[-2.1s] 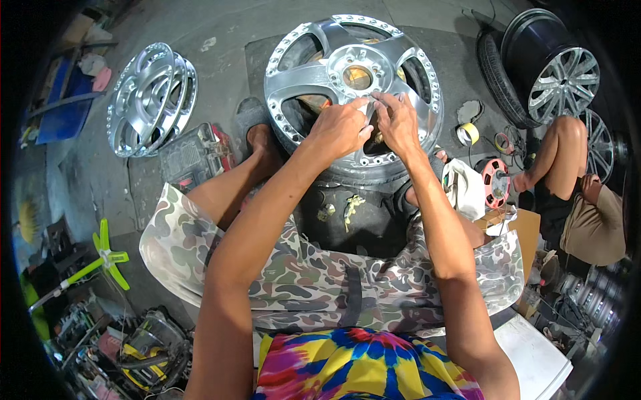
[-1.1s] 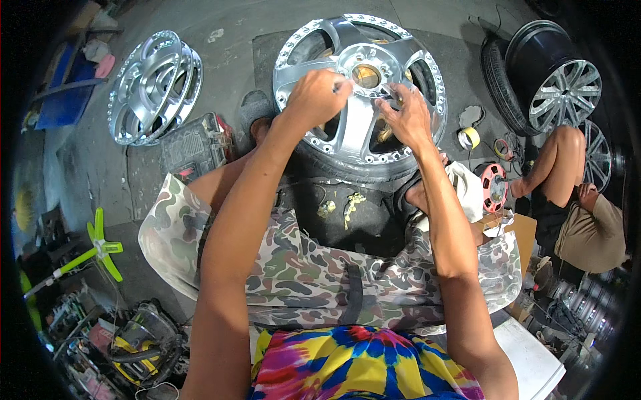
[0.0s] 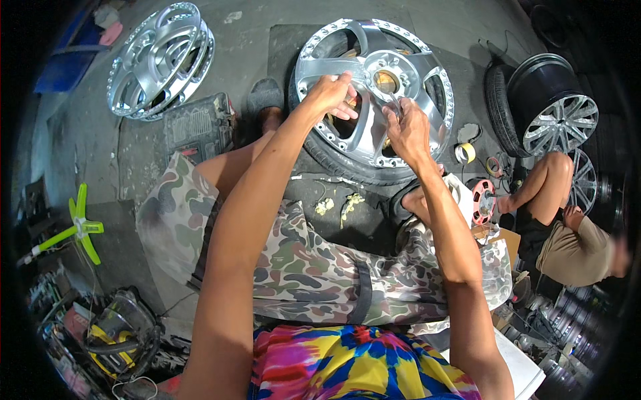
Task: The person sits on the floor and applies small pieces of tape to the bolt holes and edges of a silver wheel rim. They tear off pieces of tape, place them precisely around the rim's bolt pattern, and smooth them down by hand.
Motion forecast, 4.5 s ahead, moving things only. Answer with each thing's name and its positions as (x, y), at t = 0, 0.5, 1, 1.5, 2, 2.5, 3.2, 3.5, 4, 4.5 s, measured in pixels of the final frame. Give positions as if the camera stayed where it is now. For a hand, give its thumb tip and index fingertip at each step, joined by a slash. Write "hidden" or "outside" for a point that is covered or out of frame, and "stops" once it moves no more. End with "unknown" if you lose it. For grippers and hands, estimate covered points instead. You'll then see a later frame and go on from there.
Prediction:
small metal blade tool: (389, 103) (385, 150) (370, 241) (412, 172) (385, 149) (381, 150) (379, 151) (378, 152) (375, 165) (357, 167)
left hand: (349, 72)/(352, 95) (343, 77)/(338, 89) (376, 185)/(380, 190) (336, 195)/(319, 189) (365, 195)/(359, 191) (357, 200)/(357, 191) (362, 188)/(364, 155) (361, 188)/(365, 156) (358, 192)/(354, 176) (331, 190)/(318, 180)
right hand: (387, 109)/(396, 112) (384, 156)/(388, 145) (376, 245)/(375, 235) (401, 172)/(402, 168) (382, 153)/(383, 145) (380, 156)/(384, 142) (378, 157)/(378, 141) (377, 159)/(378, 146) (374, 170)/(378, 154) (356, 174)/(365, 160)

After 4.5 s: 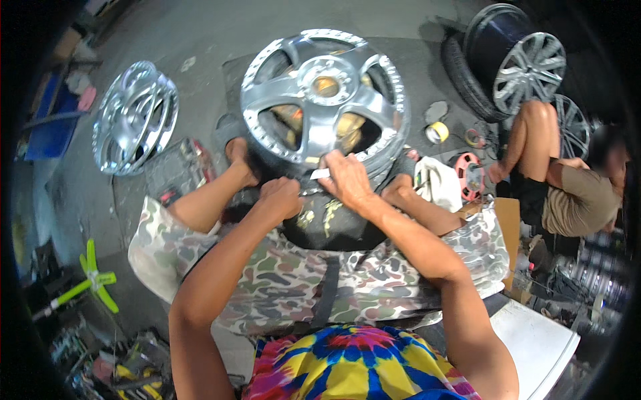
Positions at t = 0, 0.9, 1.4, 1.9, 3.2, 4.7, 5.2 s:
small metal blade tool: (320, 174) (317, 171) (315, 172) (327, 215) (356, 172) (344, 176) (358, 191)
left hand: (303, 202)/(290, 196) (298, 195)/(287, 189) (298, 191)/(288, 189) (320, 157)/(310, 170) (339, 196)/(337, 191) (338, 188)/(335, 176) (335, 169)/(331, 173)
right hand: (321, 181)/(326, 166) (321, 176)/(322, 159) (317, 177)/(326, 161) (330, 219)/(328, 206) (359, 177)/(359, 169) (346, 180)/(347, 175) (359, 196)/(359, 190)

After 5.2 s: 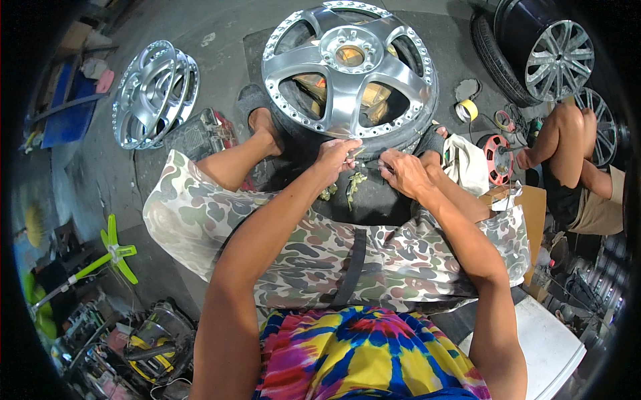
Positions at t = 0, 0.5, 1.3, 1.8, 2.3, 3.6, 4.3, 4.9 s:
small metal blade tool: (384, 165) (377, 166) (372, 130) (368, 129) (368, 130) (392, 121) (405, 101) (369, 107)
narrow masking tape strip: (355, 152) (340, 145) (331, 142) (339, 150) (342, 151) (324, 142) (173, 81) (326, 102)
left hand: (361, 141)/(357, 145) (342, 155)/(337, 158) (337, 160)/(327, 163) (352, 149)/(350, 140) (352, 150)/(352, 138) (322, 155)/(312, 152) (152, 80)/(159, 79) (308, 67)/(337, 84)
right hand: (384, 171)/(385, 164) (378, 172)/(376, 162) (372, 136)/(372, 129) (371, 136)/(372, 128) (369, 136)/(371, 130) (385, 125)/(389, 118) (404, 100)/(410, 98) (346, 120)/(356, 91)

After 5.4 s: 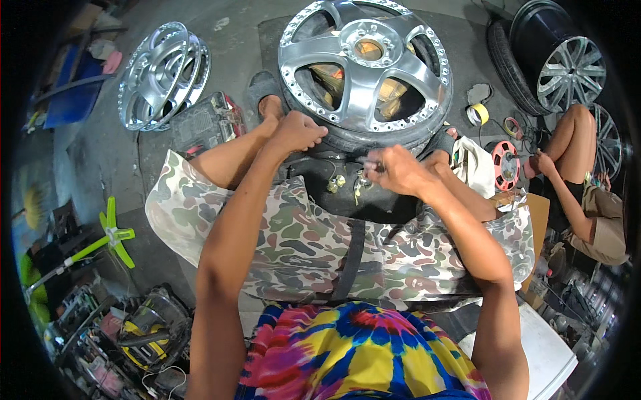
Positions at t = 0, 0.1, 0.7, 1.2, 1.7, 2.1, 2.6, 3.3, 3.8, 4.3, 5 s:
small metal blade tool: (371, 165) (369, 175) (372, 178) (372, 181) (373, 178) (373, 180) (375, 175) (374, 174) (367, 172) (406, 158) (409, 140)
narrow masking tape strip: hidden hidden hidden (322, 126) (334, 129) (344, 131) (348, 136) (319, 126) (300, 120) (234, 59) (289, 77)
left hand: (328, 131)/(320, 138) (334, 136)/(330, 141) (342, 127)/(341, 130) (328, 141)/(319, 144) (340, 129)/(342, 131) (345, 136)/(343, 141) (352, 140)/(350, 139) (350, 170)/(339, 167) (310, 126)/(304, 127) (207, 56)/(203, 55) (308, 34)/(294, 45)
right hand: (370, 175)/(375, 168) (373, 186)/(376, 180) (376, 188)/(380, 182) (376, 188)/(381, 182) (378, 186)/(374, 176) (378, 189)/(375, 179) (380, 184)/(378, 175) (376, 182)/(376, 176) (375, 182)/(379, 177) (396, 159)/(406, 166) (395, 132)/(390, 139)

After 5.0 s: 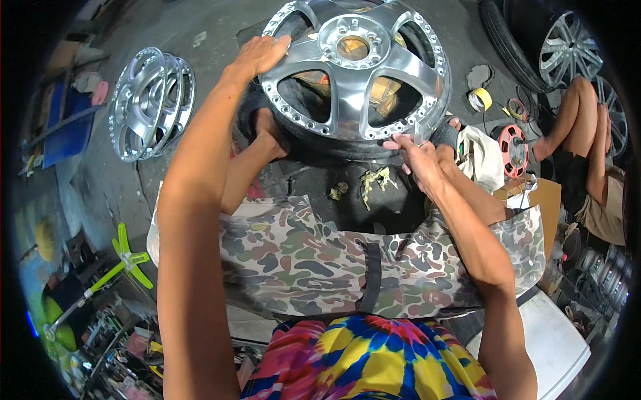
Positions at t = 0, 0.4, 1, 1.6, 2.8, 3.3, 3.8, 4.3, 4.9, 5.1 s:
silver five-spoke wheel rim: (353, 60) (361, 61) (360, 63) (360, 63) (360, 64) (361, 64) stops
small metal blade tool: (413, 141) (457, 107) (397, 139) (369, 144) (362, 130) (369, 128) (396, 132) (395, 117) (418, 130) (426, 134)
narrow masking tape strip: (276, 89) (315, 100) (365, 160) (333, 170) hidden hidden hidden hidden hidden hidden
left hand: (288, 39)/(276, 51) (311, 82)/(302, 100) (364, 192)/(357, 193) (320, 158)/(322, 151) (311, 142)/(310, 142) (328, 165)/(330, 156) (358, 174)/(356, 173) (363, 164)/(363, 159) (375, 145)/(366, 137) (376, 136)/(373, 127)
right hand: (396, 134)/(392, 141) (454, 96)/(445, 98) (378, 140)/(378, 146) (344, 156)/(344, 166) (372, 149)/(366, 140) (380, 149)/(371, 138) (410, 154)/(399, 141) (403, 143)/(395, 129) (409, 147)/(410, 121) (414, 144)/(420, 115)

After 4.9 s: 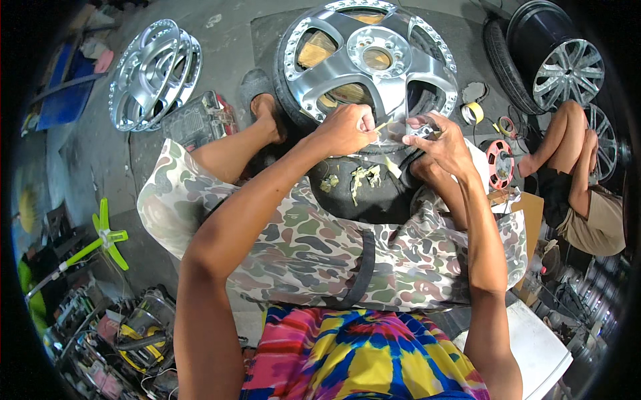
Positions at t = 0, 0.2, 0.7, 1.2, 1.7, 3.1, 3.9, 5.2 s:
small metal blade tool: (417, 129) (423, 135) (420, 135) (418, 136) (423, 133) (472, 116) (515, 146) hidden
wide yellow masking tape piece: (384, 126) (389, 122) (380, 115) (364, 94) (359, 97) (240, 91) (340, 190) hidden
left hand: (375, 139)/(366, 131) (377, 131)/(374, 123) (372, 123)/(370, 131) (346, 106)/(359, 108) (310, 102)/(322, 102) (196, 46)/(212, 65) (327, 193)/(338, 179) (362, 187)/(362, 177)
right hand: (407, 143)/(411, 121) (410, 143)/(419, 118) (414, 145)/(415, 129) (413, 148)/(416, 133) (416, 145)/(419, 129) (464, 120)/(465, 109) (508, 143)/(512, 142) (509, 109)/(509, 103)

